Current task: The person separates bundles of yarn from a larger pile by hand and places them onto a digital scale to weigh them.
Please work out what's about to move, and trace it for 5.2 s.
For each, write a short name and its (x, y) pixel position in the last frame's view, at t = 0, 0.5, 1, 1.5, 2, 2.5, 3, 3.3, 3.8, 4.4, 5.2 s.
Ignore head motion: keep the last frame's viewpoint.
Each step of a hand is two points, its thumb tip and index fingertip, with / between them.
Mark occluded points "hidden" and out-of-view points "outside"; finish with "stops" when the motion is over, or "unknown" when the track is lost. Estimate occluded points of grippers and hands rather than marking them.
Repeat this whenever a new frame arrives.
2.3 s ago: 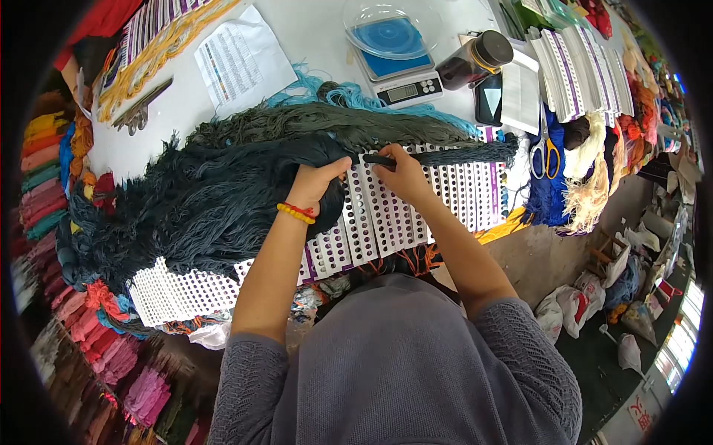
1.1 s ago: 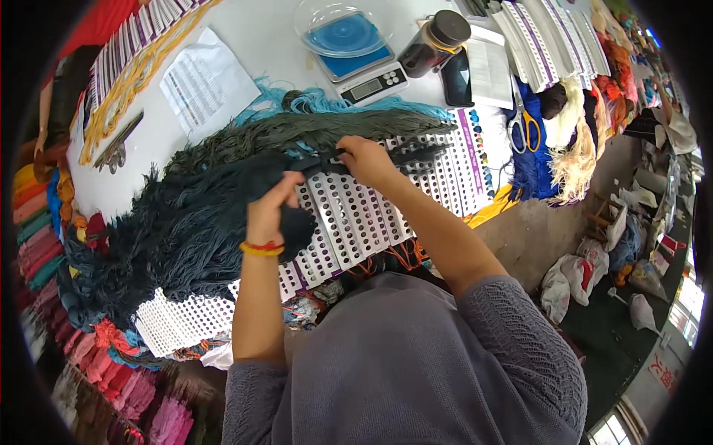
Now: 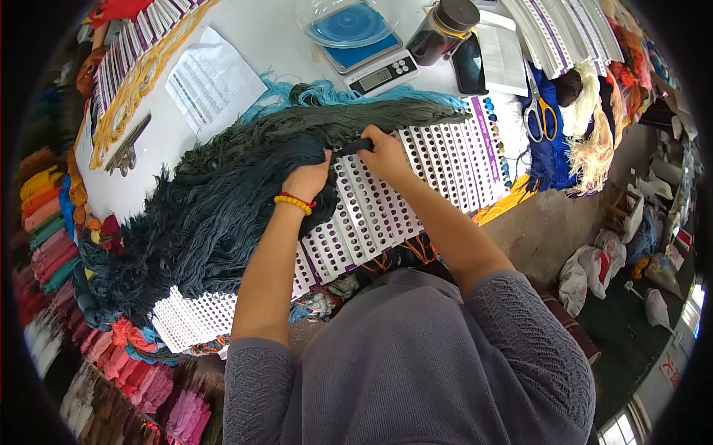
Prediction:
large dark teal yarn hank: (287, 165) (190, 211) (245, 294) (239, 363) (242, 334) (248, 284) (165, 284) (213, 236) (291, 180) (298, 172) (279, 169)
thin dark teal yarn bundle: (350, 148) (298, 163) hidden hidden hidden hidden hidden hidden hidden hidden hidden
thin dark teal yarn bundle: hidden hidden hidden hidden (275, 296) (311, 221) (524, 109) (477, 115) (439, 121) (442, 119) (431, 132)
left hand: (334, 156)/(320, 159) (153, 180)/(160, 177) (310, 301)/(294, 283) (211, 378)/(232, 373) (249, 358)/(268, 358) (203, 283)/(209, 287) (87, 330)/(89, 331) (261, 203)/(277, 194) (356, 150)/(359, 161) (358, 150)/(360, 158) (312, 164)/(306, 152)
right hand: (359, 152)/(364, 143) (355, 159)/(359, 153) (328, 261)/(332, 260) (295, 285)/(285, 259) (294, 290)/(313, 289) (340, 183)/(353, 184) (659, 139)/(653, 134) (425, 123)/(423, 129) (365, 149)/(368, 144) (362, 160)/(371, 151) (371, 162)/(377, 145)

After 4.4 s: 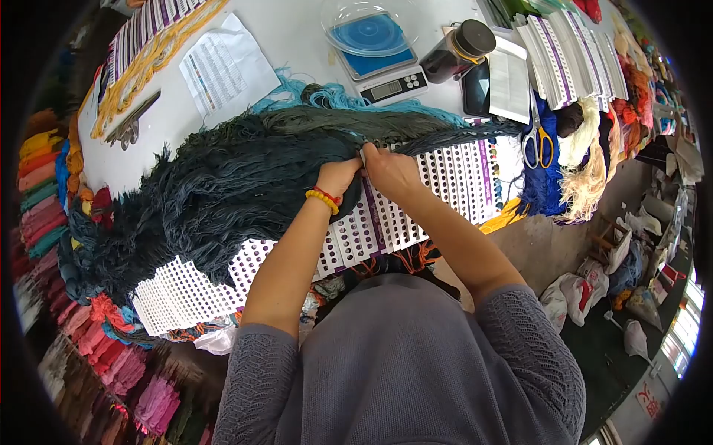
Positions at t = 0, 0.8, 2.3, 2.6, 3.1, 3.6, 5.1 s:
large dark teal yarn hank: (301, 169) (282, 164) (303, 176) (274, 180) (292, 150) (301, 149) (255, 348)
thin dark teal yarn bundle: (446, 137) (433, 147) (439, 150) (352, 157) (359, 149) (370, 148) hidden
left hand: (362, 156)/(363, 164) (315, 163)/(311, 152) (356, 174)/(361, 168) (284, 173)/(301, 173) (344, 145)/(336, 148) (349, 151)/(335, 162) (230, 353)/(247, 320)
right hand: (365, 166)/(375, 158) (372, 169)/(380, 153) (373, 151)/(370, 144) (371, 152)/(372, 145) (368, 156)/(365, 149) (375, 152)/(380, 149) (299, 288)/(304, 263)

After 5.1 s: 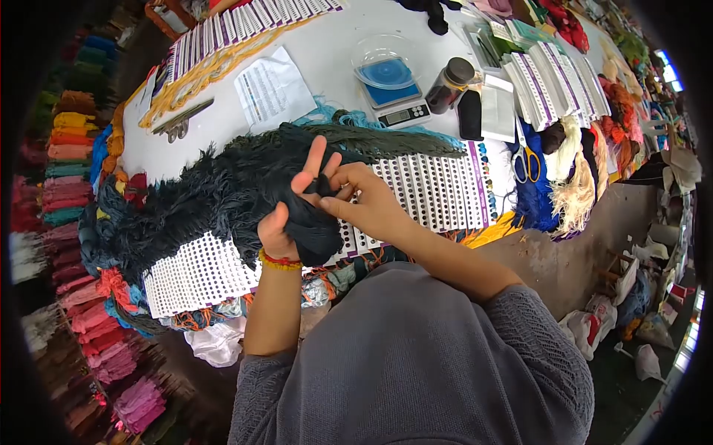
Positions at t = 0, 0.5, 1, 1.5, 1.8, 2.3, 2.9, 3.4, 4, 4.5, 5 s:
large dark teal yarn hank: (295, 200) (301, 198) (236, 214) (302, 168) (334, 167) (336, 167) (339, 166) (323, 161) (330, 157) (344, 159) (344, 162)
thin dark teal yarn bundle: (321, 186) (336, 181) (436, 160) (460, 148) (446, 153) (444, 154) (447, 154) (445, 158) (441, 158) stops
left hand: (273, 209)/(301, 169) (282, 189)/(312, 165) (159, 201)/(166, 201) (354, 163)/(363, 164) (382, 162)/(385, 172) (386, 162)/(383, 173) (385, 160)/(387, 169) (347, 160)/(344, 164) (363, 154)/(360, 151) (388, 160)/(383, 148) (380, 164)/(385, 160)
right hand: (326, 205)/(333, 188) (350, 186)/(356, 179) (573, 132)/(566, 133) (417, 156)/(419, 155) (393, 162)/(394, 159) (392, 162)/(396, 160) (390, 157)/(394, 158) (392, 166)/(399, 162) (394, 168)/(400, 162) (387, 176)/(391, 179) (393, 158)/(392, 154)

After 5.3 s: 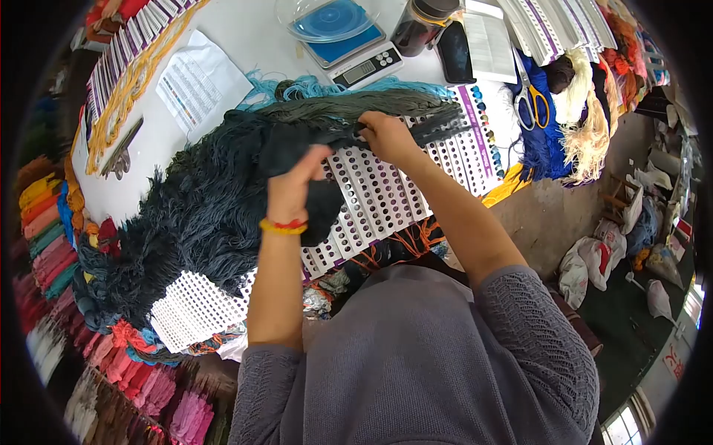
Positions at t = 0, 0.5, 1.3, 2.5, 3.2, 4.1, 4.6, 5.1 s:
large dark teal yarn hank: (284, 167) (262, 143) (255, 165) (236, 284) (180, 257) (308, 148) (308, 143) (299, 143)
thin dark teal yarn bundle: (356, 136) (340, 139) (313, 141) hidden hidden hidden hidden hidden
thin dark teal yarn bundle: hidden hidden hidden (284, 250) (575, 128) (440, 105) (443, 110) (435, 118)
left hand: (318, 150)/(322, 148) (307, 129)/(309, 134) (244, 146)/(239, 144) (270, 321)/(248, 202) (110, 279)/(110, 257) (367, 139)/(363, 149) (367, 142)/(367, 146) (332, 145)/(325, 145)
right hand: (363, 131)/(362, 124) (358, 141)/(353, 133) (361, 143)/(367, 136) (294, 246)/(295, 233) (675, 127)/(668, 117) (376, 137)/(381, 132) (371, 133)/(377, 125) (379, 145)/(385, 130)

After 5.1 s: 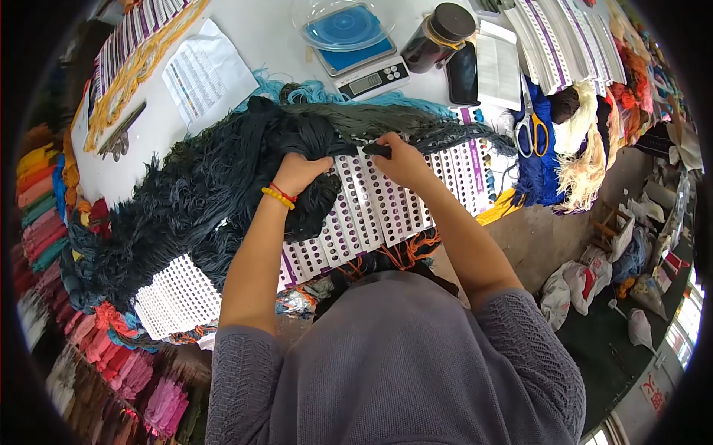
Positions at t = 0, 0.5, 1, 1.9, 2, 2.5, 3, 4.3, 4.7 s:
large dark teal yarn hank: (299, 150) (303, 153) (316, 154) (236, 197) (222, 187) (314, 133) (286, 142) hidden (193, 409)
thin dark teal yarn bundle: (435, 139) (433, 141) (436, 154) (319, 149) (315, 150) (374, 138) (341, 144) hidden hidden
left hand: (330, 156)/(324, 155) (344, 153)/(346, 155) (364, 157)/(365, 158) (195, 175)/(199, 167) (185, 171)/(186, 162) (355, 143)/(341, 139) (293, 144)/(283, 141) unknown
right hand: (376, 160)/(384, 145) (378, 157)/(385, 145) (371, 166)/(373, 163) (375, 142)/(375, 133) (375, 146)/(374, 137) (378, 135)/(374, 135) (372, 154)/(377, 145) (227, 211)/(226, 197) (280, 257)/(276, 240)

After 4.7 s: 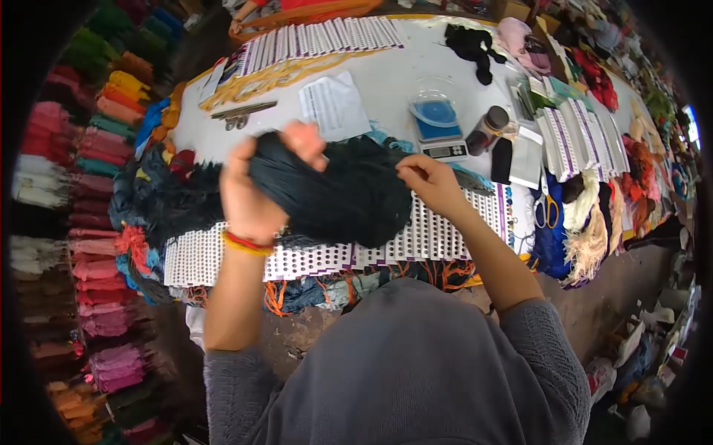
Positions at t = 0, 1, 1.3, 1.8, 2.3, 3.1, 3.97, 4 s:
large dark teal yarn hank: (329, 191) (365, 187) (371, 196) (377, 188) (376, 191) (376, 195) (379, 193) (388, 191)
thin dark teal yarn bundle: hidden hidden hidden hidden hidden (404, 191) (414, 215) (422, 213)
left hand: (247, 138)/(296, 123) (390, 198)/(386, 152) (378, 191)/(380, 163) (361, 166)/(377, 150) (397, 188)/(410, 171) (395, 198)/(399, 175) (397, 209)/(401, 209) (400, 212)/(403, 213)
right hand: (404, 172)/(402, 168) (385, 232)/(392, 193) (390, 219)/(394, 197) (378, 242)/(382, 236) (401, 203)/(404, 198) (403, 203)/(404, 202) (425, 184)/(427, 201) (429, 182)/(433, 201)

